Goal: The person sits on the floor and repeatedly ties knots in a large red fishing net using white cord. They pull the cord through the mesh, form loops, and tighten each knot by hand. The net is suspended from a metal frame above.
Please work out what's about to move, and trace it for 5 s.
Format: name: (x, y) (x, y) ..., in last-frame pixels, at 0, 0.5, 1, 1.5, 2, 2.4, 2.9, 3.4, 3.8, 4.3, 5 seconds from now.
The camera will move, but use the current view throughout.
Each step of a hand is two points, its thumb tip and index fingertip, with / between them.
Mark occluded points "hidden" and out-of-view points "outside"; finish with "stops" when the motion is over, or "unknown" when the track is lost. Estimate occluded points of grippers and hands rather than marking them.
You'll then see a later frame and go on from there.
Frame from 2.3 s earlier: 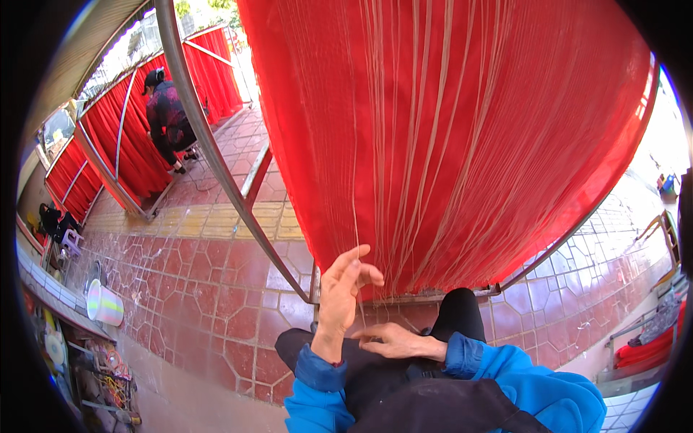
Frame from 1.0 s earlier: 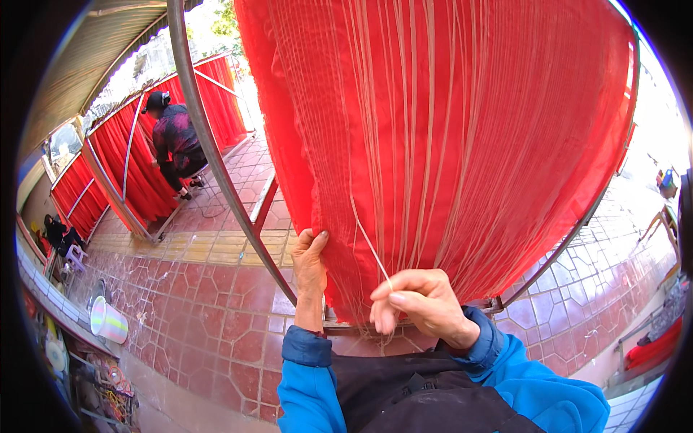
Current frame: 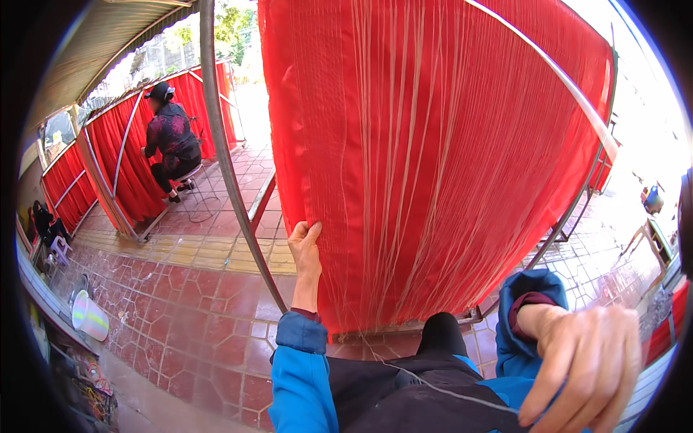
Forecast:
white cord: (558, 74) (378, 207) (379, 249) (376, 93) (410, 174) (514, 157) (397, 153) (343, 193) (341, 194) (344, 234) (355, 268)
large red net fabric: (422, 157) (426, 149) (420, 163) (420, 163) (414, 152) (414, 145) (414, 173) (414, 184) (410, 184) (409, 202) (416, 199)
left hand: (318, 224)/(317, 226) (320, 236)/(321, 235) (330, 231)/(324, 218) (373, 243)/(374, 228) (310, 193)/(311, 191) (312, 200)/(317, 205) (308, 228)/(313, 230) (305, 231)/(311, 229) (304, 234)/(310, 231) (305, 234)/(310, 232) (300, 225)/(306, 224)
right hand: (600, 422)/outside (396, 342)/(389, 346) (383, 287)/(375, 288) (405, 122)/(370, 127) (482, 0)/outside unknown

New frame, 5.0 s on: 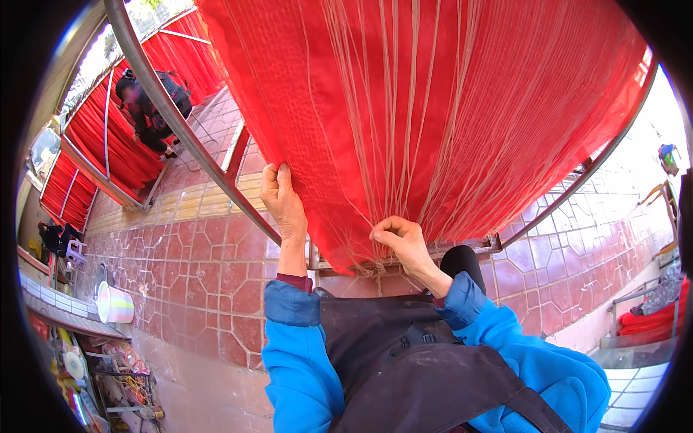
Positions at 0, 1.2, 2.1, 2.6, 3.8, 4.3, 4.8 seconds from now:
white cord: (355, 208) (319, 65) hidden hidden (373, 230) hidden hidden
large red net fabric: (428, 119) (431, 28) (414, 40) (418, 32) (417, 120) stops
left hand: (282, 165)/(290, 162) (336, 219)/(339, 198) (300, 165)/(304, 164) (302, 172)/(306, 171) (377, 264)/(378, 257) (385, 282)/(379, 268) (316, 225)/(292, 216)
right hand: (375, 234)/(375, 234) (361, 70)/(318, 77) unknown

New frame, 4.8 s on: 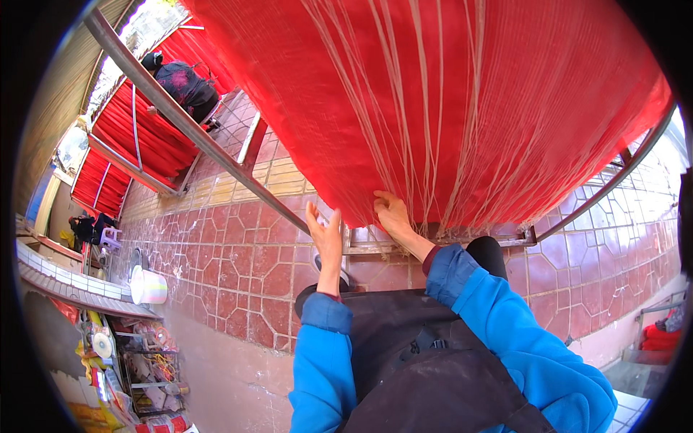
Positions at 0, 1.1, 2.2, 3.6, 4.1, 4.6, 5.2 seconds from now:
white cord: hidden hidden (343, 219) (312, 158) (190, 60) hidden (317, 123)
large red net fabric: (439, 108) (424, 109) (453, 17) stops
left hand: (339, 213)/(315, 203) (345, 205)/(346, 200) (322, 208)/(314, 197) (316, 251)/(358, 239) (205, 361)/(248, 290) unknown
right hand: (377, 205)/(376, 194) (367, 204)/(369, 201) (370, 375)/(372, 371) (366, 354)/(350, 355) (326, 324)/(313, 322) (343, 295)/(328, 290) (374, 264)/(350, 255)

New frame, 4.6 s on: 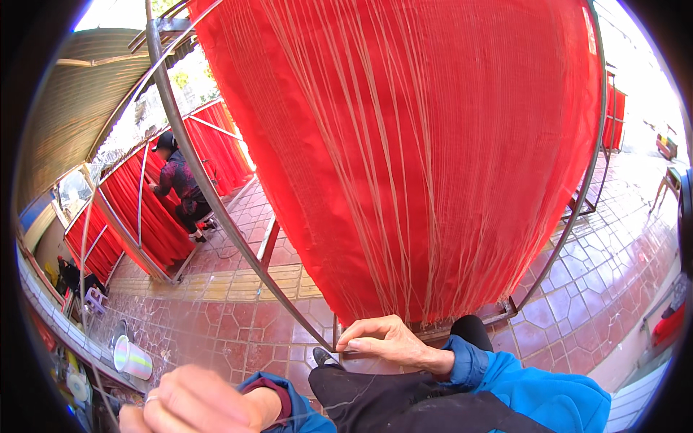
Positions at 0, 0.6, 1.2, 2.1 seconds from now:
white cord: (114, 124) (329, 231) hidden hidden
large red net fabric: (417, 152) (417, 152) (417, 152) (384, 232)
left hand: outside/(127, 432) (379, 353)/(380, 343) (336, 295)/(314, 286) (331, 301)/(334, 294)
right hand: (352, 345)/(340, 343) (372, 323)/(354, 322) (394, 312)/(394, 306) (361, 304)/(362, 303)

